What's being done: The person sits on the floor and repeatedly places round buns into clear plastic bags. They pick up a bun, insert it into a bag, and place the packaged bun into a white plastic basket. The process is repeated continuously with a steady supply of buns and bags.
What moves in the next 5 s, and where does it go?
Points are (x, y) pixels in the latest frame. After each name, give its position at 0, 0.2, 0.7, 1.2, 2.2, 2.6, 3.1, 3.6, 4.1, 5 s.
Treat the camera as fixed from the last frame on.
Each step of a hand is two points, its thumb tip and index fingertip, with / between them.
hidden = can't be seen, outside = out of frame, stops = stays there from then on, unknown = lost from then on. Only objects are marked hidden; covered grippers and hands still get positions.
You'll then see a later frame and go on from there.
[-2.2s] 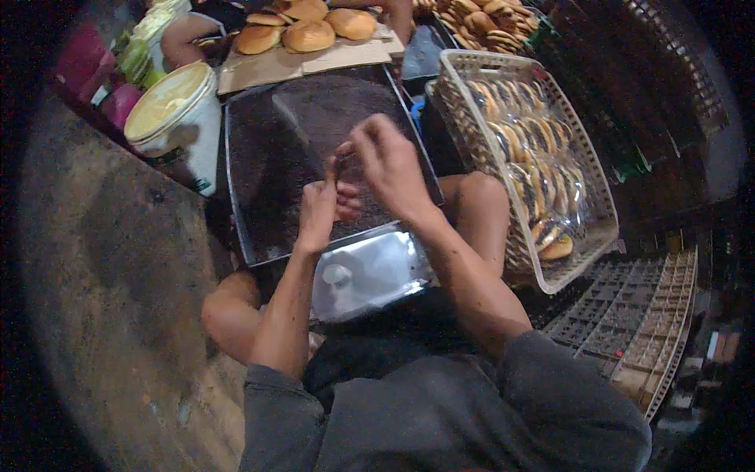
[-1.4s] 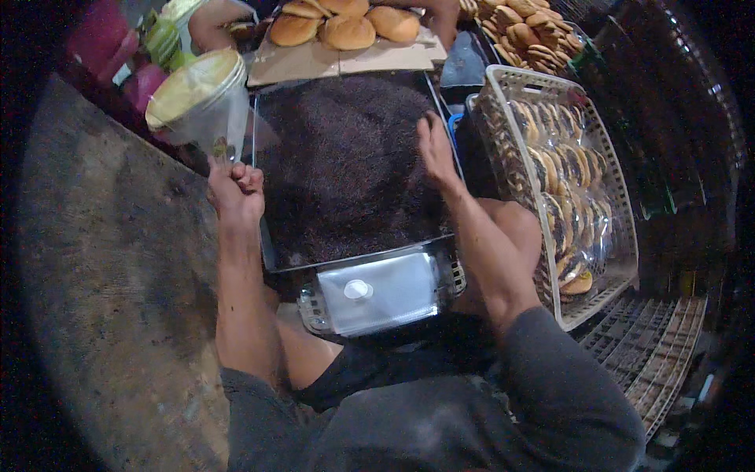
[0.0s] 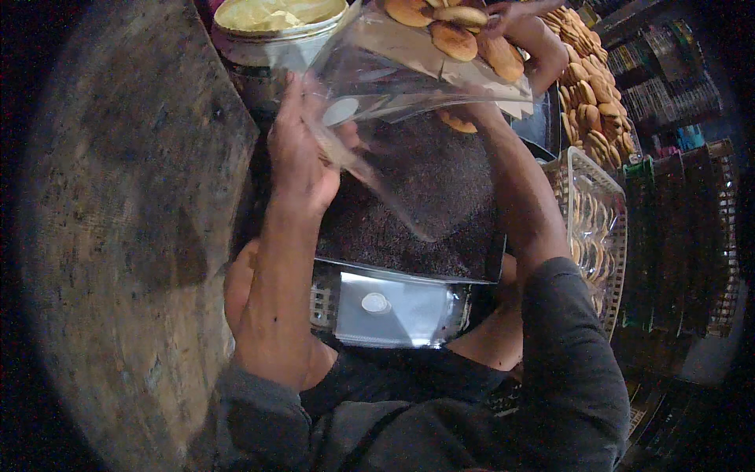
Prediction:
clear plastic bag: (395, 124) (382, 138) (379, 114) (450, 158) (593, 359) (573, 332) (581, 338) stops
golden filled bun: (457, 118) (441, 98) (483, 157) (456, 156) (603, 350) (574, 332) (581, 338) stops
clear plastic bag: hidden hidden hidden hidden hidden (392, 306) (407, 139) (469, 187) (338, 70) (357, 86)
left hand: (290, 82)/(319, 87) (278, 95)/(310, 97) (260, 85)/(290, 81) (398, 139)/(405, 130) (424, 304)/(395, 297) (427, 311)/(401, 304) (448, 220)/(422, 220) (445, 173)/(448, 179) (324, 103)/(331, 110) (341, 122)/(331, 133)
right hand: (444, 101)/(448, 94) (440, 111)/(453, 107) (516, 162)/(524, 150) (498, 160)/(514, 141) (602, 343)/(625, 335) (583, 328)/(581, 334) (468, 211)/(471, 204) (522, 256)/(511, 253) (611, 464)/outside (545, 197)/(537, 195)

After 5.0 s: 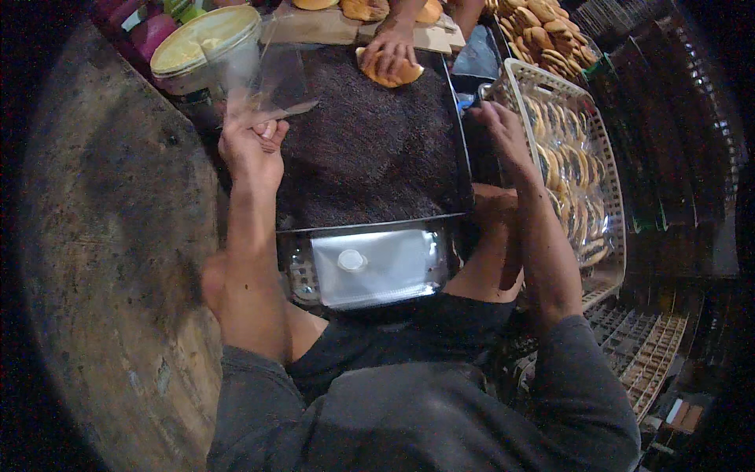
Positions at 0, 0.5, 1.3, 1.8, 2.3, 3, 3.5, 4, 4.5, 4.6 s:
clear plastic bag: (265, 77) (339, 96) (304, 100) (355, 106) (356, 114) (594, 271) (594, 271) hidden hidden hidden
golden filled bun: (390, 67) (375, 59) (409, 72) (371, 105) (362, 117) (594, 271) (594, 271) hidden hidden hidden
white plastic basket: (657, 354) (657, 354) (657, 354) (657, 354) (657, 354) (657, 354) (664, 354) (626, 221) (590, 186) (595, 187)
clear plastic bag: hidden hidden hidden hidden hidden hidden (392, 264) (389, 180) (405, 195) (420, 194)
left hand: (253, 108)/(248, 119) (234, 71)/(262, 69) (200, 111)/(231, 103) (292, 101)/(318, 93) (335, 110)/(344, 105) (394, 247)/(361, 244) (407, 238)/(386, 242) (383, 160)/(365, 182) (402, 177)/(377, 198) (415, 181)/(389, 198)
right hand: (483, 108)/(477, 111) (383, 69)/(386, 49) (433, 78)/(445, 65) (430, 87)/(442, 64) (393, 165)/(412, 88) (675, 290)/(692, 300) (666, 343)/(666, 347) (617, 188)/(632, 181) (563, 157)/(585, 163) (568, 146)/(588, 151)

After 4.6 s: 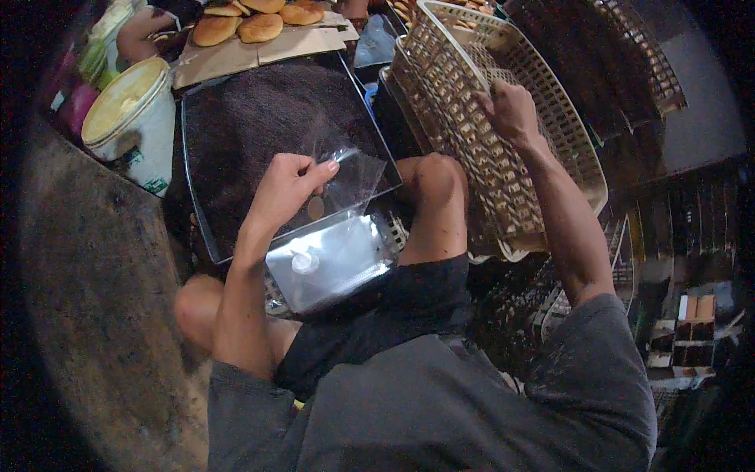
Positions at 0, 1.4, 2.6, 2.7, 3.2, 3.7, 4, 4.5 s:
clear plastic bag: (342, 177) (207, 118) (266, 119) (268, 104) outside hidden hidden hidden
golden filled bun: hidden (284, 88) (276, 114) (254, 112) outside hidden hidden hidden
clear plastic bag: hidden hidden hidden hidden hidden (339, 257) (263, 156) (306, 134)
left hand: (334, 166)/(316, 190) (142, 133)/(164, 135) (238, 121)/(251, 119) (236, 122)/(252, 119) (335, 179)/(319, 197) (363, 252)/(340, 254) (334, 153)/(308, 165) (262, 132)/(266, 138)
right hand: (474, 96)/(496, 95) (275, 91)/(274, 84) (316, 106)/(327, 81) (302, 123)/(306, 91) outside (441, 4)/outside (316, 140)/(317, 127) (353, 120)/(349, 134)

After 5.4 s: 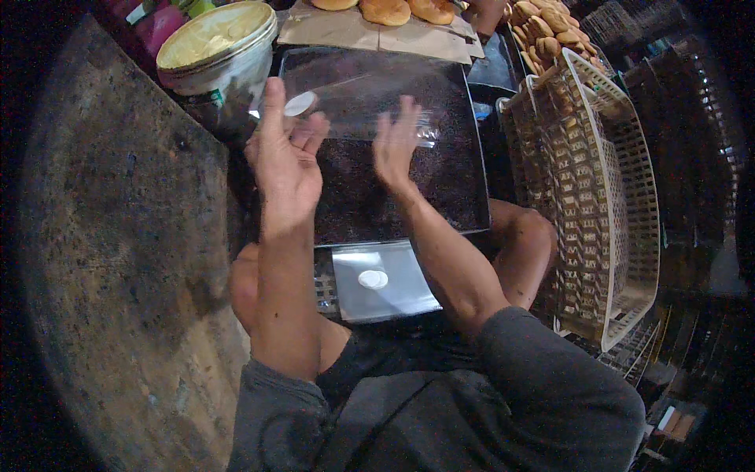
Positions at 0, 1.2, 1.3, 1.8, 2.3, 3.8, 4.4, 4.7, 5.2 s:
clear plastic bag: (348, 104) (231, 72) (223, 71) (206, 91) (295, 95) (618, 79) hidden hidden hidden
golden filled bun: hidden (415, 69) (415, 69) (414, 59) (431, 82) (619, 82) hidden hidden hidden
clear plastic bag: hidden hidden hidden hidden hidden hidden (403, 277) (421, 203) (433, 157)
left hand: (268, 84)/(289, 92) (195, 130)/(227, 98) (193, 123)/(228, 92) (174, 135)/(212, 100) (202, 115)/(235, 99) (434, 202)/(410, 212) (415, 279)/(394, 273) (455, 218)/(444, 220) (380, 135)/(387, 140)
right hand: (375, 118)/(400, 98) (472, 130)/(487, 100) (445, 99)/(460, 66) (388, 71)/(372, 66) (438, 108)/(445, 90) (613, 62)/(625, 53) (553, 96)/(555, 72) (447, 213)/(455, 203) (486, 175)/(478, 178)

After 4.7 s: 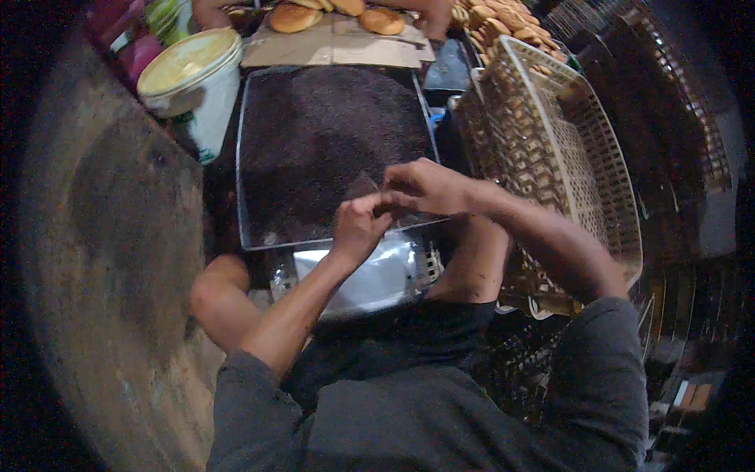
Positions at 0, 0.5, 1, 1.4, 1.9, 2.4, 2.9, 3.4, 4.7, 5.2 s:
clear plastic bag: (366, 195) (371, 151) (250, 75) (297, 90) (271, 78) (290, 96) (316, 102) (311, 101) (392, 51) (539, 101)
golden filled bun: hidden hidden (347, 79) (331, 76) (338, 85) (418, 108) (381, 103) (425, 111) (384, 52) (540, 101)
left hand: (401, 205)/(393, 211) (321, 136)/(330, 142) (230, 100)/(253, 103) (208, 98)/(250, 95) (193, 105)/(230, 101) (193, 96)/(226, 93) (227, 103)/(262, 104) (216, 94)/(246, 105) (255, 107)/(275, 114) (385, 285)/(363, 271)
right hand: (388, 199)/(398, 191) (425, 160)/(419, 166) (423, 121)/(417, 128) (336, 73)/(343, 57) (346, 101)/(356, 81) (453, 101)/(456, 86) (424, 88)/(420, 73) (469, 89)/(453, 77) (406, 67)/(424, 26) (553, 75)/(556, 74)

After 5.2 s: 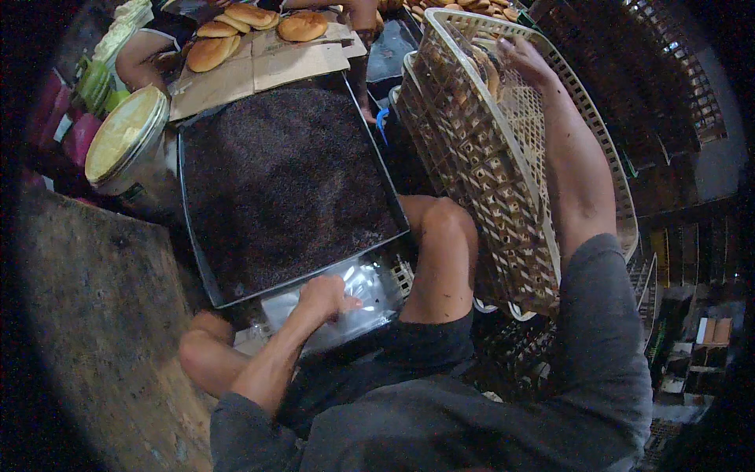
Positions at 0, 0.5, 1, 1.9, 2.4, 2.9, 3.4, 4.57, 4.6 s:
clear plastic bag: (342, 304) (251, 206) (257, 187) (162, 180) (232, 157) (209, 160) (337, 7) (494, 71) (497, 72)
golden filled bun: hidden (218, 161) (218, 161) (259, 122) (302, 167) (183, 175) (321, 7) (494, 70) (497, 70)
left hand: (359, 308)/(336, 296) (303, 213)/(299, 230) (206, 175)/(217, 183) (94, 206)/(111, 180) (130, 182)/(147, 167) (188, 184)/(207, 166) (199, 186)/(227, 183) (357, 309)/(338, 309) (358, 308)/(340, 310)
right hand: (496, 39)/(500, 36) (285, 210)/(285, 202) (314, 166)/(316, 185) (293, 130)/(296, 109) (367, 107)/(366, 81) (248, 182)/(237, 159) (340, 34)/outside (494, 30)/(507, 30) (494, 25)/(510, 26)

